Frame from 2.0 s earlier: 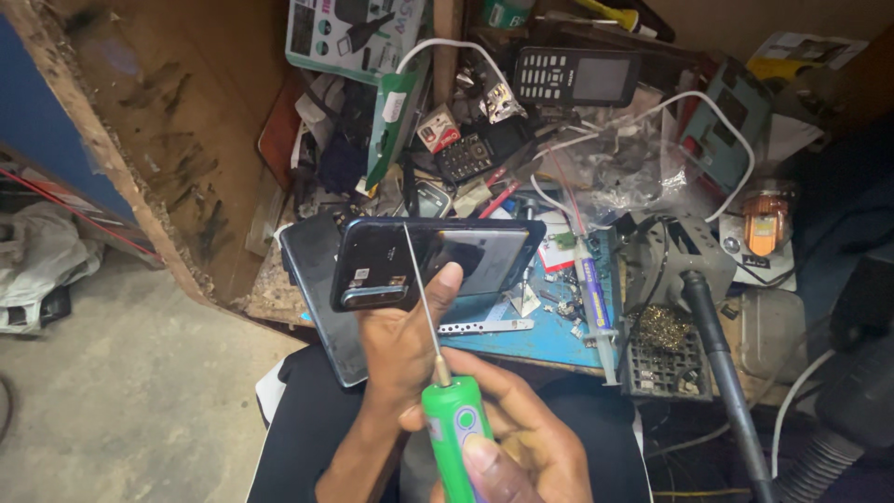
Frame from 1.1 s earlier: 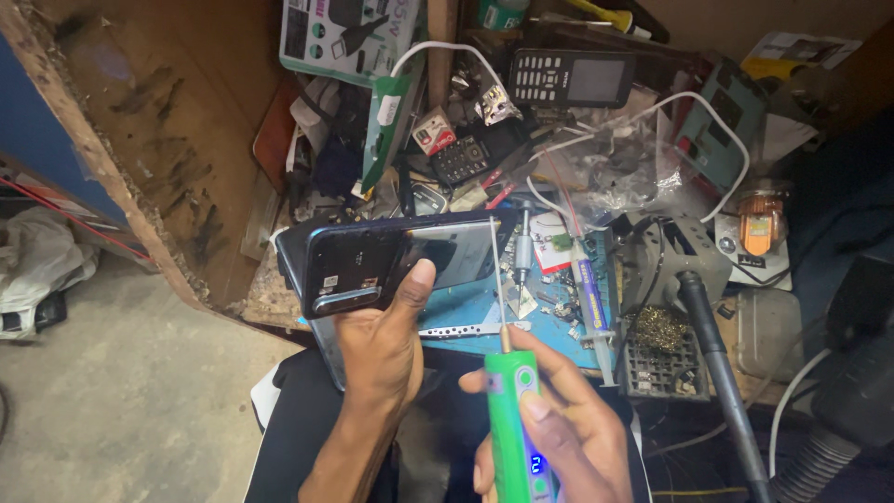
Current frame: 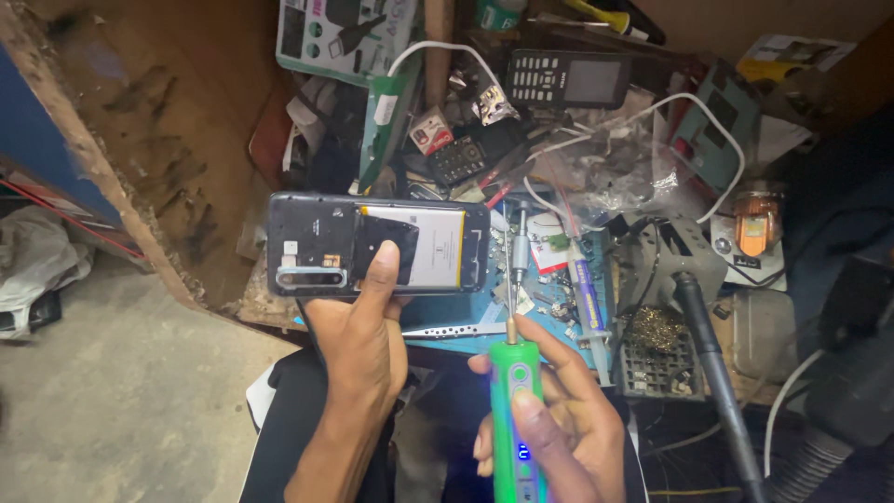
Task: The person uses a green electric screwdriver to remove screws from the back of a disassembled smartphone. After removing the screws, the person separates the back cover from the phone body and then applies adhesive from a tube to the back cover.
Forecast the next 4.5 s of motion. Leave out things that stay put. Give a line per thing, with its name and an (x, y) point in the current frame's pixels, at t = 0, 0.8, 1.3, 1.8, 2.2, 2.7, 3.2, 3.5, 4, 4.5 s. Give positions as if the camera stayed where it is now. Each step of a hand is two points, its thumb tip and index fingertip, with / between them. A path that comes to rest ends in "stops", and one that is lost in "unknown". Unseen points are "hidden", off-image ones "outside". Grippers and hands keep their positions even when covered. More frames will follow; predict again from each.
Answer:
opened smartphone with exposed battery: (377, 246) (416, 251) (427, 253) (431, 253) (464, 262) (512, 261) (505, 293) (494, 290) (461, 241) (462, 238)
green electric screwdriver: (518, 408) (498, 404) (498, 408) (504, 403) (543, 394) (541, 389) (547, 384) (544, 379) (541, 390) (534, 396)
left hand: (390, 254)/(363, 225) (372, 253)/(388, 230) (419, 262)/(413, 234) (429, 267)/(415, 236) (404, 260)/(418, 244) (484, 294)/(443, 217) (467, 286)/(469, 254) (476, 293)/(483, 252) (470, 295)/(435, 208) (474, 294)/(434, 206)
right hand: (525, 401)/(523, 325) (507, 404)/(498, 331) (503, 409)/(500, 333) (511, 407)/(504, 331) (566, 390)/(551, 313) (557, 386)/(556, 308) (555, 383)/(568, 303) (544, 379)/(569, 304) (538, 389)/(569, 311) (534, 393)/(558, 315)

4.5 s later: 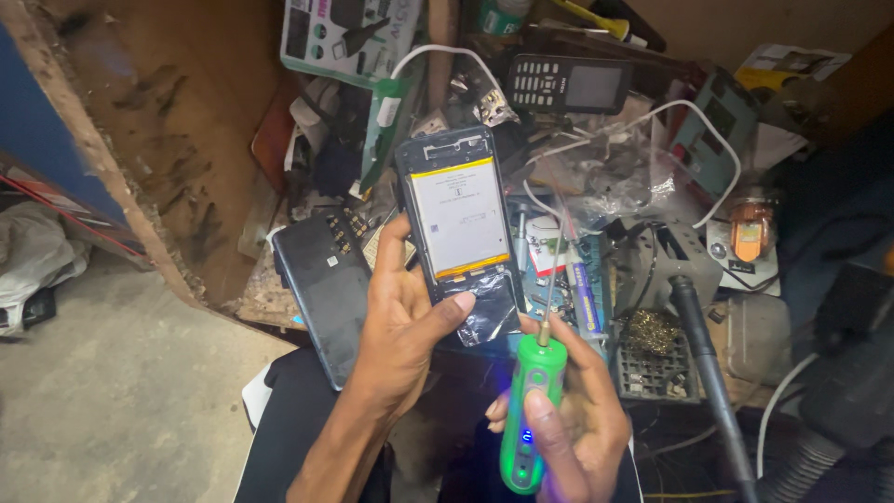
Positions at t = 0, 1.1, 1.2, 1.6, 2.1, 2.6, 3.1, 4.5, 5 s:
opened smartphone with exposed battery: (462, 240) (467, 257) (462, 255) (462, 254) (460, 253) (463, 265) (461, 290) stops
green electric screwdriver: (534, 398) (541, 405) (538, 405) (533, 403) (535, 401) (502, 412) (532, 397) (513, 404) (522, 401)
left hand: (475, 297)/(434, 209) (462, 281)/(443, 225) (457, 277)/(439, 225) (456, 281)/(439, 229) (473, 291)/(434, 232) (457, 269)/(440, 239) (466, 280)/(452, 231) (458, 269)/(465, 254) (447, 268)/(466, 241)
right hand: (534, 396)/(557, 318) (552, 403)/(562, 328) (546, 394)/(562, 327) (540, 399)/(552, 325) (541, 396)/(557, 323) (501, 406)/(511, 332) (536, 387)/(553, 315) (508, 392)/(523, 325) (526, 381)/(537, 316)

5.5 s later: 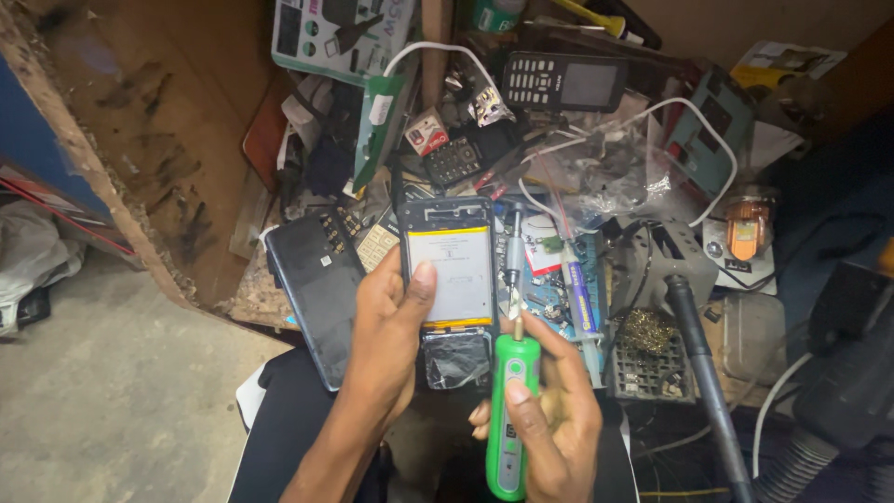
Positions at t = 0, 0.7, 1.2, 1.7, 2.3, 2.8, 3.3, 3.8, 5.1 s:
green electric screwdriver: (513, 401) (504, 414) (495, 417) (492, 415) (496, 415) (484, 420) (481, 422) (476, 424) (509, 414)
left hand: (436, 263)/(456, 241) (429, 262)/(441, 237) (448, 269)/(449, 240) stops
right hand: (516, 382)/(531, 316) (498, 413)/(516, 337) (515, 401)/(496, 327) (513, 393)/(489, 326) (514, 390)/(491, 321) (502, 400)/(485, 330) (499, 403)/(485, 335) (488, 407)/(486, 356) (525, 394)/(519, 345)

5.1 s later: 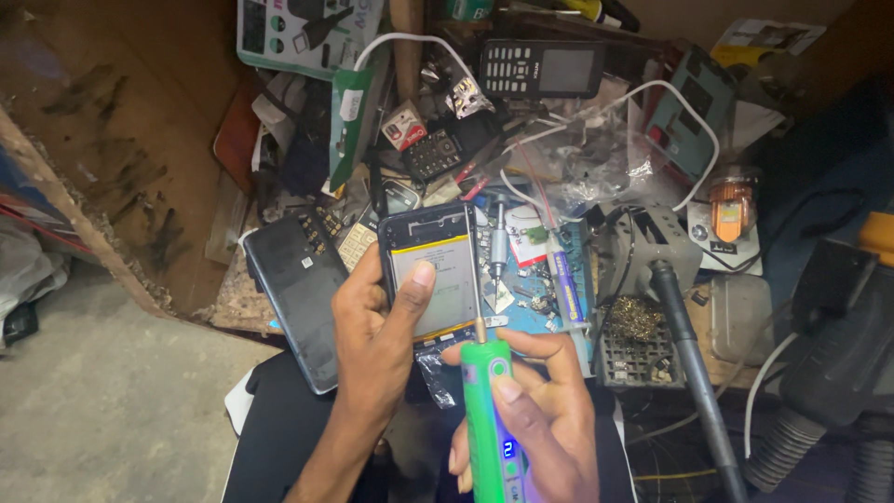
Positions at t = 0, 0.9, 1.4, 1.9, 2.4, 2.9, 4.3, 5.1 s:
opened smartphone with exposed battery: (434, 293) (438, 294) (441, 293) (437, 293) (437, 293) (416, 291) (442, 276) (431, 248)
green electric screwdriver: (493, 408) (479, 416) (463, 422) (471, 420) (477, 415) (510, 402) (530, 385) (461, 415)
left hand: (427, 268)/(436, 242) (432, 269)/(439, 243) (436, 269)/(443, 249) (432, 266)/(439, 242) (429, 268)/(437, 241) (399, 252)/(401, 229) (393, 265)/(388, 234) (392, 257)/(389, 231)
right hand: (508, 387)/(503, 338) (490, 398)/(488, 348) (475, 413)/(470, 356) (482, 402)/(482, 349) (489, 398)/(491, 347) (533, 377)/(524, 327) (548, 359)/(553, 305) (468, 397)/(452, 329)

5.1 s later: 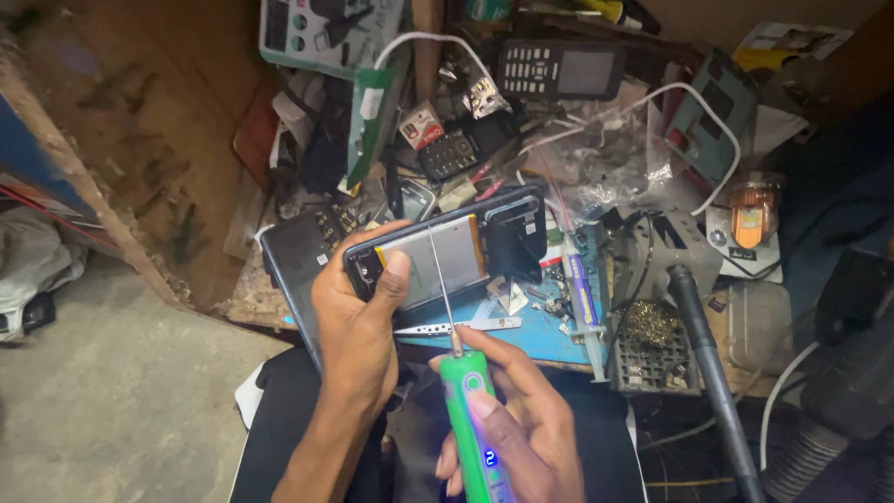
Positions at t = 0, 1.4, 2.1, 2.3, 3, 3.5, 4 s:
green electric screwdriver: (475, 416) (477, 432) (517, 412) (517, 416) (537, 411) (552, 409) (558, 408)
right hand: (482, 399)/(467, 330) (478, 421)/(468, 342) (526, 392)/(513, 322) (523, 391)/(512, 321) (546, 387)/(531, 319) (565, 383)/(552, 319) (572, 379)/(559, 319)

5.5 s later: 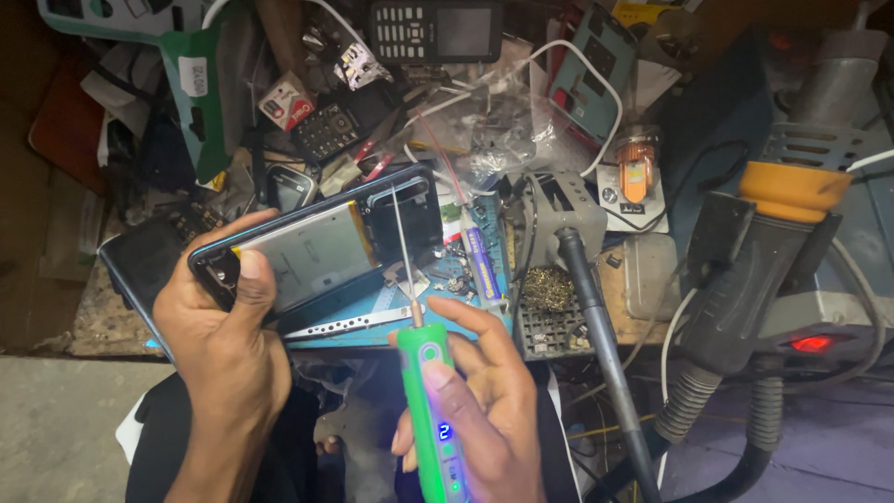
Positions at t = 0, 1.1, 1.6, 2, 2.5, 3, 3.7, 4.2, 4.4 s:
opened smartphone with exposed battery: (317, 243) (312, 235) (312, 230) (340, 251) (365, 277) (340, 260) (240, 197) stops
green electric screwdriver: (433, 400) (461, 396) (430, 390) (439, 377) (414, 382) (424, 387) (402, 373) (405, 215) (374, 155)
left hand: (258, 252)/(262, 223) (238, 245)/(248, 217) (237, 248)/(246, 214) (278, 277)/(267, 233) (306, 268)/(298, 252) (276, 265)/(266, 248) (197, 251)/(171, 189) (225, 255)/(186, 183) (222, 260)/(187, 187)
right hand: (435, 373)/(436, 302) (483, 386)/(487, 300) (442, 374)/(433, 302) (450, 370)/(463, 292) (397, 377)/(417, 309) (425, 389)/(446, 310) (403, 363)/(427, 297) (380, 267)/(393, 197) (357, 204)/(354, 147)

